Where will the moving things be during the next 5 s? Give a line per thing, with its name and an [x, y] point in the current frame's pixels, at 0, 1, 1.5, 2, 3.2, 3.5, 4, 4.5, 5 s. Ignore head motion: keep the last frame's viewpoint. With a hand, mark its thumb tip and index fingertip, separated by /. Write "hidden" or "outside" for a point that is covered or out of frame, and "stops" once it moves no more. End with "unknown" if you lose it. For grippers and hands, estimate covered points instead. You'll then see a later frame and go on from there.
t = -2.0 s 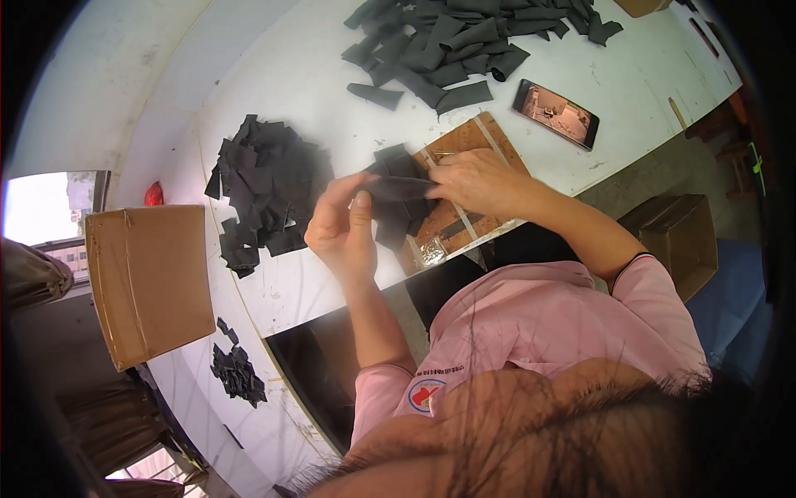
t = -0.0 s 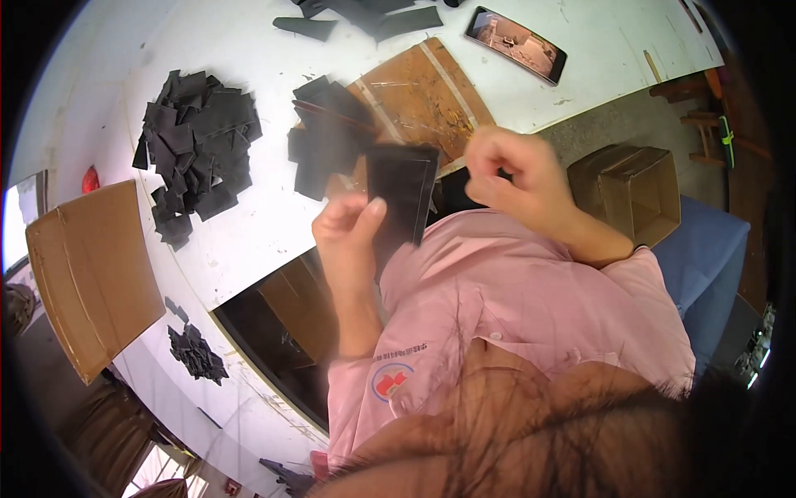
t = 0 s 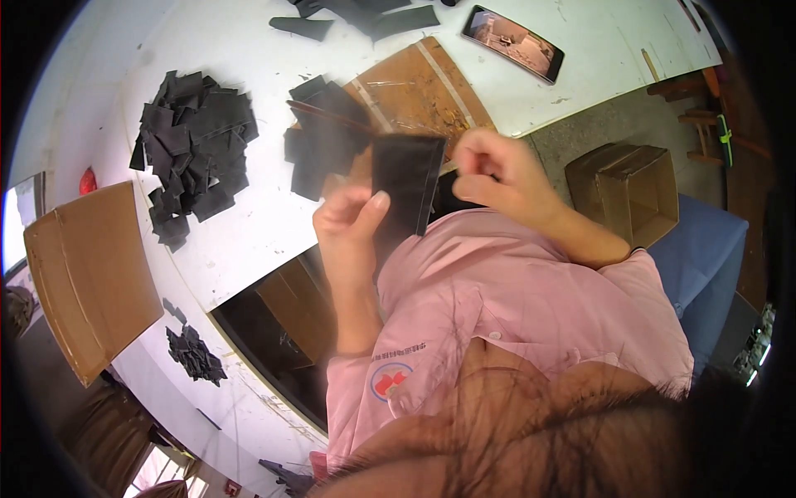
black fabric sleeve: [404, 184] [429, 131] [398, 163] [379, 150] [380, 144] [394, 139] [387, 153] [385, 214] [446, 208]
left hand: [385, 199]/[377, 196] [393, 182]/[391, 177] [381, 182]/[379, 185] [371, 181]/[371, 179] [383, 181]/[380, 186] [371, 179]/[369, 179] [364, 175]/[357, 168] [390, 228]/[376, 173] [421, 202]/[432, 170]
right hand: [459, 198]/[464, 185] [418, 147]/[410, 152] [418, 195]/[431, 176] [390, 190]/[400, 181] [392, 183]/[406, 182] [396, 184]/[402, 178] [387, 184]/[387, 197] [382, 181]/[381, 191] [590, 173]/[594, 167]

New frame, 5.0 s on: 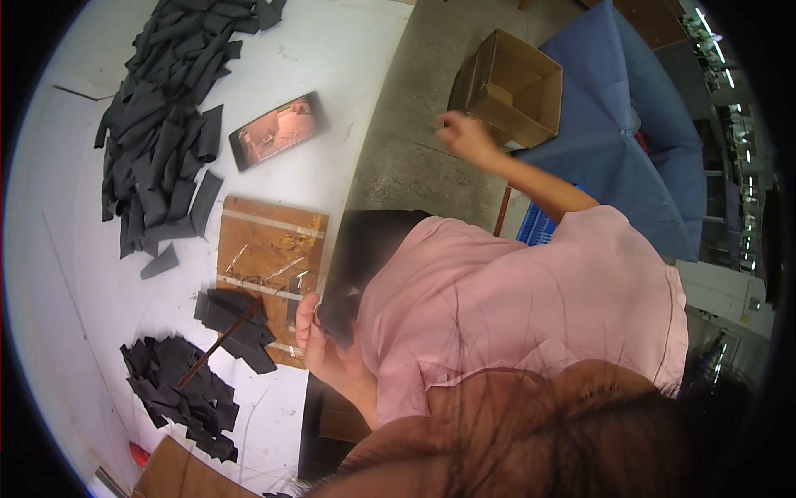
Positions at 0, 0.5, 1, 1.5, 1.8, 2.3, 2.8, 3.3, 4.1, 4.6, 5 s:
black fabric sleeve: [337, 316] [349, 300] [363, 305] [323, 337] [223, 396] [201, 363] [218, 341] [225, 338] [209, 341] [205, 321] [208, 329]
left hand: [314, 333]/[306, 299] [328, 306]/[322, 279] [346, 310]/[329, 272] [302, 338]/[289, 334] [210, 411]/[196, 402] [202, 368]/[186, 360] [216, 355]/[192, 345] [227, 342]/[212, 334] [208, 354]/[201, 346] [210, 316]/[208, 317] [196, 339]/[203, 327]
right hand: [443, 137]/[442, 128] [507, 109]/[506, 103] [357, 276]/[351, 278] [298, 336]/[302, 328] [200, 372]/[209, 365] [189, 349]/[207, 343] [202, 337]/[220, 331] [210, 330]/[228, 325] [228, 335]/[233, 309] [230, 333]/[228, 318] [228, 334]/[230, 315]

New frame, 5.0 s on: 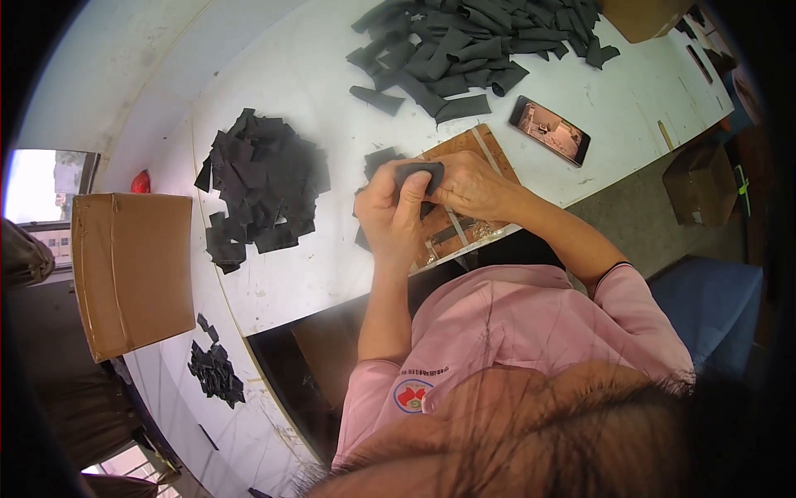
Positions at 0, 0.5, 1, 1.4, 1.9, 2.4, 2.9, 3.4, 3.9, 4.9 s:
black fabric sleeve: [419, 176] [395, 185] hidden hidden hidden hidden hidden hidden hidden hidden
black fabric sleeve: hidden hidden hidden [356, 178] [428, 229] [451, 239] [427, 242] [422, 237] [418, 239] [373, 189]
left hand: [423, 170]/[428, 170] [365, 190]/[373, 174] [375, 182]/[359, 180] [359, 194]/[356, 198] [413, 247]/[421, 240] [440, 257]/[442, 261] [427, 248]/[425, 246] [415, 248]/[404, 238] [409, 247]/[395, 231] [346, 190]/[361, 146]
right hand: [421, 195]/[429, 188] [417, 199]/[440, 191] [416, 89]/[416, 116] [449, 206]/[450, 226] [424, 238]/[420, 228] [448, 242]/[451, 231] [443, 272]/[443, 237] [437, 238]/[435, 233] [428, 231]/[432, 241] [391, 166]/[406, 178]

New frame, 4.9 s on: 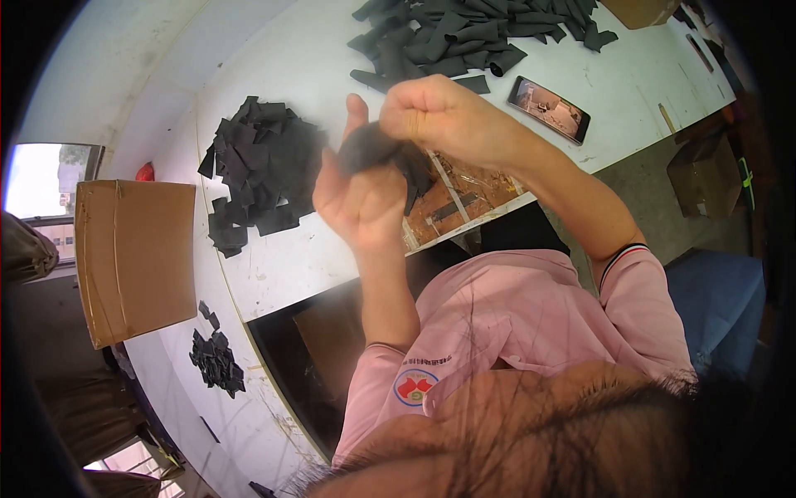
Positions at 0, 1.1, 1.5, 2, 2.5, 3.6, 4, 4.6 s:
black fabric sleeve: [368, 148] [399, 152] [376, 155] [392, 164] [373, 152] [412, 141] [396, 156] hidden
left hand: [342, 150]/[357, 107] [396, 159]/[394, 158] [355, 153]/[371, 115] [378, 167]/[387, 145] [365, 166]/[367, 163] [415, 140]/[412, 136] [356, 163]/[362, 153] [383, 227]/[378, 220]
right hand: [386, 125]/[401, 138] [396, 138]/[412, 154] [391, 131]/[408, 146] [400, 147]/[414, 160] [404, 166]/[424, 148] [413, 176]/[435, 168] [412, 174]/[435, 161] [442, 184]/[448, 187]

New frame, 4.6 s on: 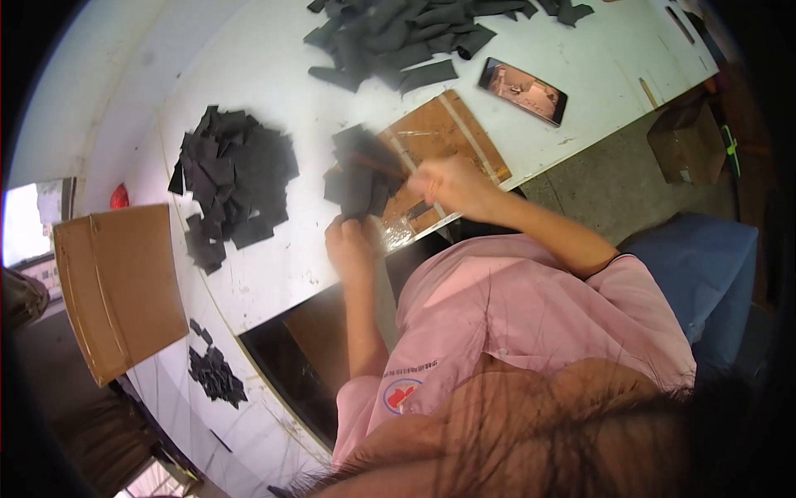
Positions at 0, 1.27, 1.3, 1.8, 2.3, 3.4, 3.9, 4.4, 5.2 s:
black fabric sleeve: [357, 193] [397, 200] [396, 200] [392, 208] [382, 199] [390, 219] [342, 174] [361, 171] [365, 168]
left hand: [358, 229]/[352, 222] [394, 231]/[385, 223] [394, 232]/[384, 223] [387, 229]/[384, 227] [374, 232]/[371, 225] [380, 218]/[369, 207] [313, 192]/[321, 136] [345, 179]/[347, 137] [354, 183]/[354, 153]
right hand: [412, 185]/[419, 185] [405, 198]/[404, 212] [404, 198]/[404, 212] [396, 213]/[400, 222] [394, 230]/[396, 222] [393, 202]/[400, 205] [347, 133]/[370, 157] [362, 143]/[377, 157] [365, 152]/[384, 165]

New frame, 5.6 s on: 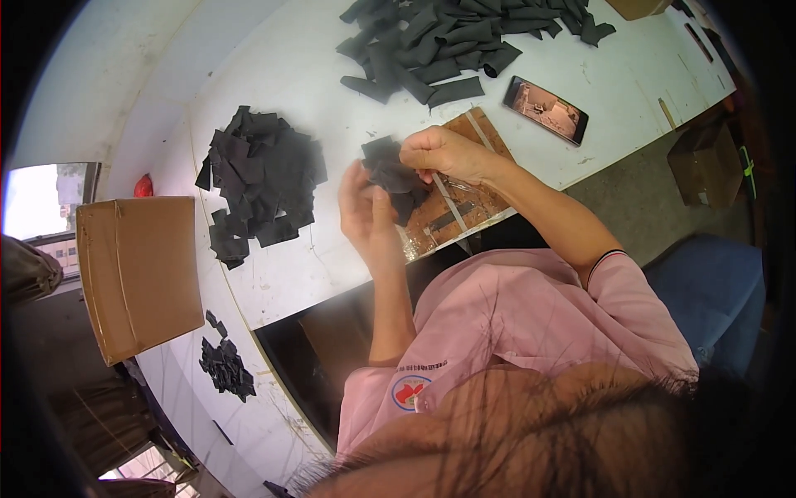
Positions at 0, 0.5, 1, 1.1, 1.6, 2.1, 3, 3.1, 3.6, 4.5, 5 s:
black fabric sleeve: [392, 176] [384, 180] [401, 170] [413, 173] [376, 179] hidden hidden hidden hidden hidden hidden
black fabric sleeve: hidden hidden hidden hidden hidden [378, 207] [414, 239] [433, 242] [467, 251] [476, 260] [479, 264]
left hand: [381, 185]/[374, 171] [370, 191]/[370, 183] [427, 176]/[424, 169] [431, 177]/[423, 172] [332, 191]/[345, 179] [340, 191]/[340, 183] [389, 223]/[377, 212] [411, 228]/[397, 218] [416, 242]/[424, 229] [439, 252]/[441, 250] [439, 257]/[442, 253]
right hand: [399, 162]/[411, 174] [408, 195]/[422, 177] [413, 187]/[420, 178] [413, 189]/[424, 182] [407, 190]/[428, 176] [400, 75]/[399, 103] [533, 358]/[508, 355] [475, 271]/[472, 250] [464, 236]/[469, 233] [466, 252]/[467, 246] [466, 263]/[469, 252]

